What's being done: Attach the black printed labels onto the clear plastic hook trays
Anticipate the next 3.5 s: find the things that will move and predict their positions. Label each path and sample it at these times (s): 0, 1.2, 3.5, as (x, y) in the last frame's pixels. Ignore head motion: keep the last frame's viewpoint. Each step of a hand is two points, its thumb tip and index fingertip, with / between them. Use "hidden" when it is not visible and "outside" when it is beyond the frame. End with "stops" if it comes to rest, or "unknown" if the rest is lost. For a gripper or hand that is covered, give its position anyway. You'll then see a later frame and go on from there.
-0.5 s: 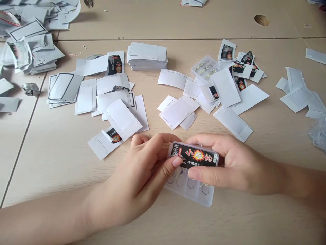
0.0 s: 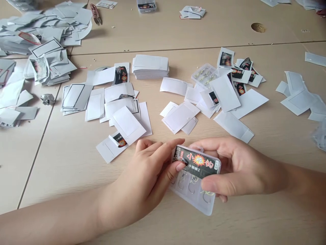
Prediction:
clear plastic hook tray with black label: (194, 179) (190, 170) hidden
left hand: (178, 164)/(187, 143) (166, 145)/(175, 158) (165, 175)/(177, 171)
right hand: (201, 190)/(185, 174) (206, 166)/(196, 161) (292, 143)/(296, 111)

